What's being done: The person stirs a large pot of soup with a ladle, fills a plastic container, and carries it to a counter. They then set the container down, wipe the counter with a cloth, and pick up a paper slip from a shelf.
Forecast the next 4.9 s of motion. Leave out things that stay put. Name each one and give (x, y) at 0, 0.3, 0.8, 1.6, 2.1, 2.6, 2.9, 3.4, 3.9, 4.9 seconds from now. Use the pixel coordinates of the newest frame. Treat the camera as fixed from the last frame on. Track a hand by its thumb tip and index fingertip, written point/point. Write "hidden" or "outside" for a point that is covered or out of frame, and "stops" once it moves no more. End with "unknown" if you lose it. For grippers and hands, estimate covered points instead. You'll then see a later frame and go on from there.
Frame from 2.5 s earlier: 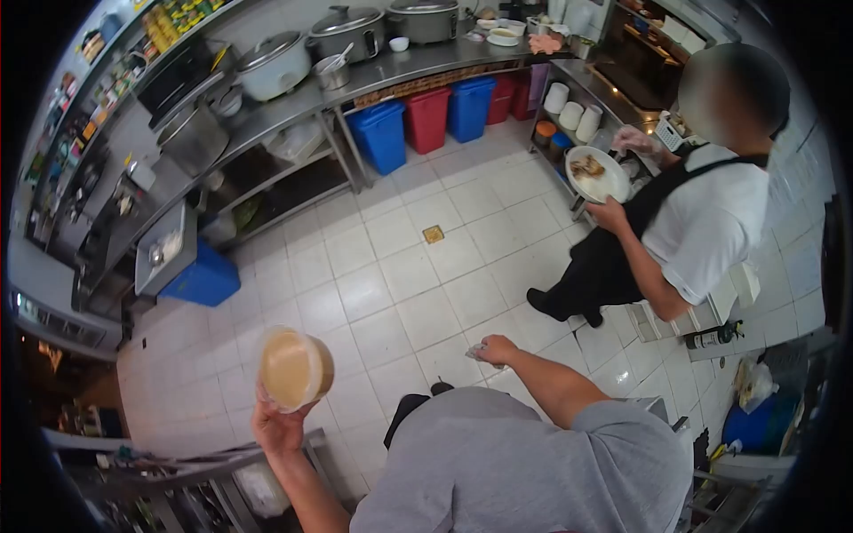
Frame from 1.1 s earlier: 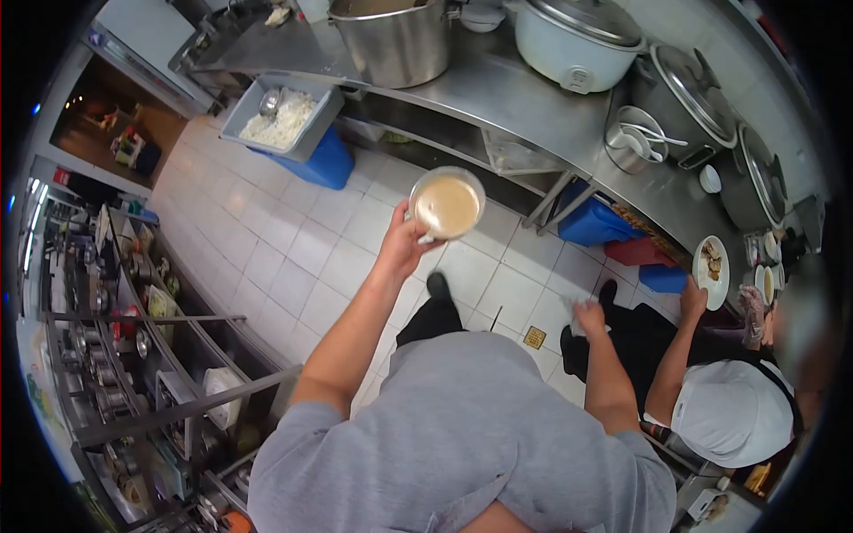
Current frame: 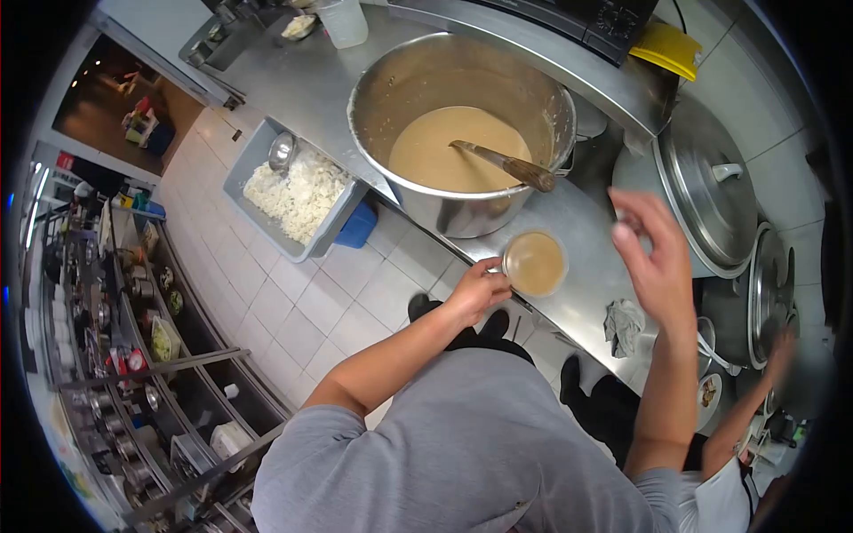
round clear plastic soup container: (534, 264) (514, 254) stops
long metal ladle with wooden handle: (496, 159) (475, 142) (461, 94) (477, 107) (484, 139) (445, 157) (427, 143) (430, 128) (463, 117) (434, 122)
left hand: (507, 277)/(501, 263) (417, 281)/(417, 270) (321, 326)/(319, 329) (341, 316)/(343, 319) (349, 316)/(351, 321) (345, 310)/(348, 314) (343, 308)/(346, 312) (342, 303)/(344, 307) stops
right hand: (616, 230)/(616, 196) (490, 141)/(505, 137) (517, 112)/(500, 101) (538, 102)/(520, 92) (541, 121)/(546, 122) (489, 155)/(501, 164) (451, 142)/(468, 160) (467, 141)/(463, 132) (520, 143)/(504, 117) (457, 134)/(456, 147)

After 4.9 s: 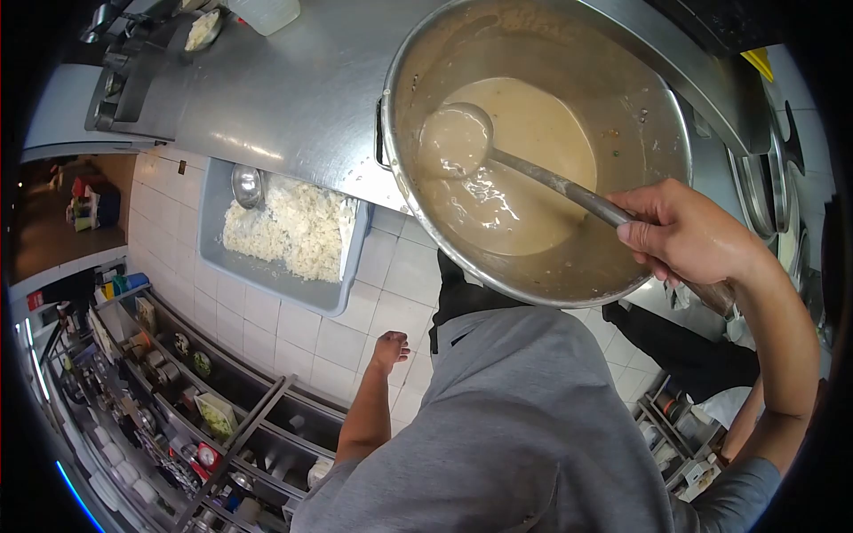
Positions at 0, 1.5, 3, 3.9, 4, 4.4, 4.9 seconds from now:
long metal ladle with wooden handle: (557, 184) (640, 257) (609, 370) (612, 382) (613, 383) (625, 392) (639, 398)
left hand: (404, 336)/(406, 338) (389, 309)/(391, 310) (393, 315)/(392, 316) (396, 308)/(396, 310) stops
right hand: (623, 233)/(609, 238) (656, 389)/(668, 339) (585, 420)/(603, 400) (597, 431)/(597, 406) (599, 432)/(599, 408) (609, 447)/(612, 419) (622, 460)/(624, 431)

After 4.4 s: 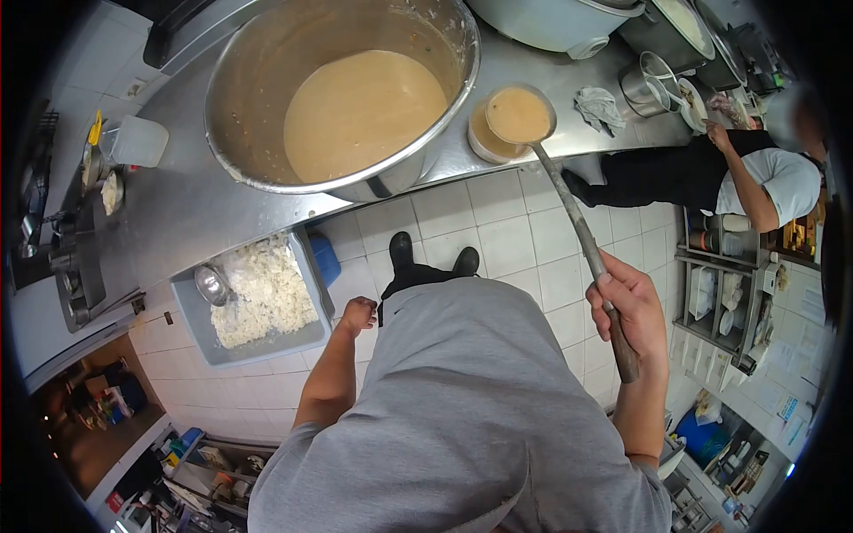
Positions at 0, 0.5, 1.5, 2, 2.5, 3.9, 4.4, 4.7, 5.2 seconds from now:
long metal ladle with wooden handle: (572, 211) (583, 201) (337, 130) (301, 79) (351, 49) (385, 86) (335, 110) (308, 106) (274, 101)
left hand: (375, 304)/(377, 306) (375, 298)/(377, 300) (342, 294)/(349, 297) (226, 244)/(205, 245) (249, 243)/(220, 245) stops
right hand: (601, 275)/(588, 250) (622, 275)/(605, 248) (409, 201)/(419, 167) (385, 83)/(341, 63) (434, 37)/(389, 29) (442, 26)/(428, 40) (392, 63)/(373, 74) (358, 70)/(346, 78) (315, 60)/(319, 71)

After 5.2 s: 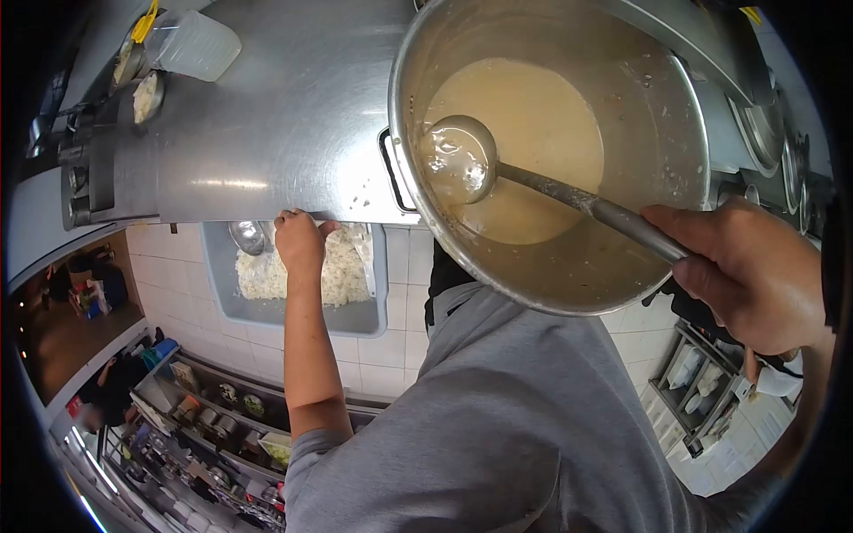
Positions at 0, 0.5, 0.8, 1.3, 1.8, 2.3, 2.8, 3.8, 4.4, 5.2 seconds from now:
long metal ladle with wooden handle: (566, 195) (577, 210) (601, 267) (598, 365) (614, 323) (705, 336) (756, 382) (711, 356) (758, 331) (609, 133)
right hand: (694, 279)/(652, 228) (724, 326)/(689, 252) (652, 348)/(606, 227) (614, 469)/(606, 315) (700, 483)/(718, 405) (730, 476)/(734, 416) (744, 489)/(750, 456) (718, 408)/(713, 383) (755, 481)/(762, 426) (685, 204)/(658, 163)

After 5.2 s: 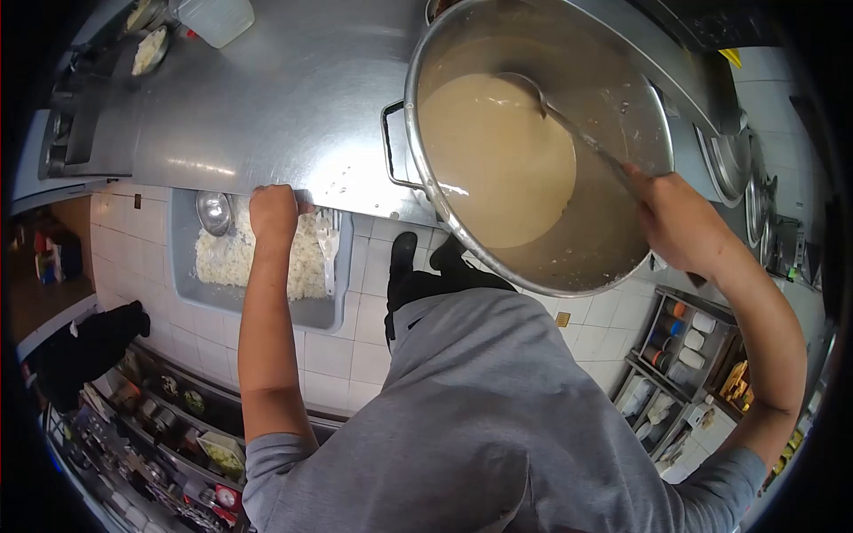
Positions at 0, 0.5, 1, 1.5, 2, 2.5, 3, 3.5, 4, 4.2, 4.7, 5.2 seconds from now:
long metal ladle with wooden handle: (588, 140) (566, 175) (546, 182) (551, 187) (564, 181) (574, 191) (613, 171) (607, 171) (601, 199) (590, 199) (563, 180) (545, 174)
right hand: (652, 204)/(629, 169) (614, 229)/(599, 234) (587, 220)/(561, 215) (605, 242)/(572, 227) (624, 247)/(595, 225) (640, 251)/(610, 230) (682, 242)/(654, 207) (679, 255)/(656, 199) (661, 258)/(643, 255) (647, 261)/(620, 242) (609, 222)/(587, 221) (583, 226)/(564, 218)

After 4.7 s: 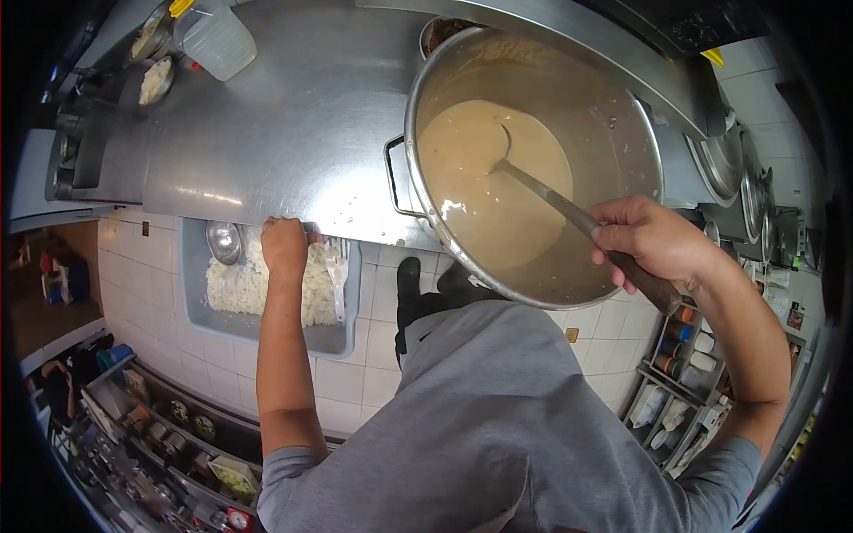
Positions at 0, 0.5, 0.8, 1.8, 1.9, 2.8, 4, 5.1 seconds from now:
long metal ladle with wooden handle: (554, 200) (538, 195) (541, 194) (563, 224) (562, 230) (578, 270) (595, 313) (696, 385)
right hand: (599, 236)/(579, 237) (576, 241)/(558, 235) (588, 249)/(573, 253) (619, 329)/(597, 286) (616, 338)/(594, 293) (603, 389)/(594, 336) (598, 426)/(603, 370) (692, 487)/(695, 437)

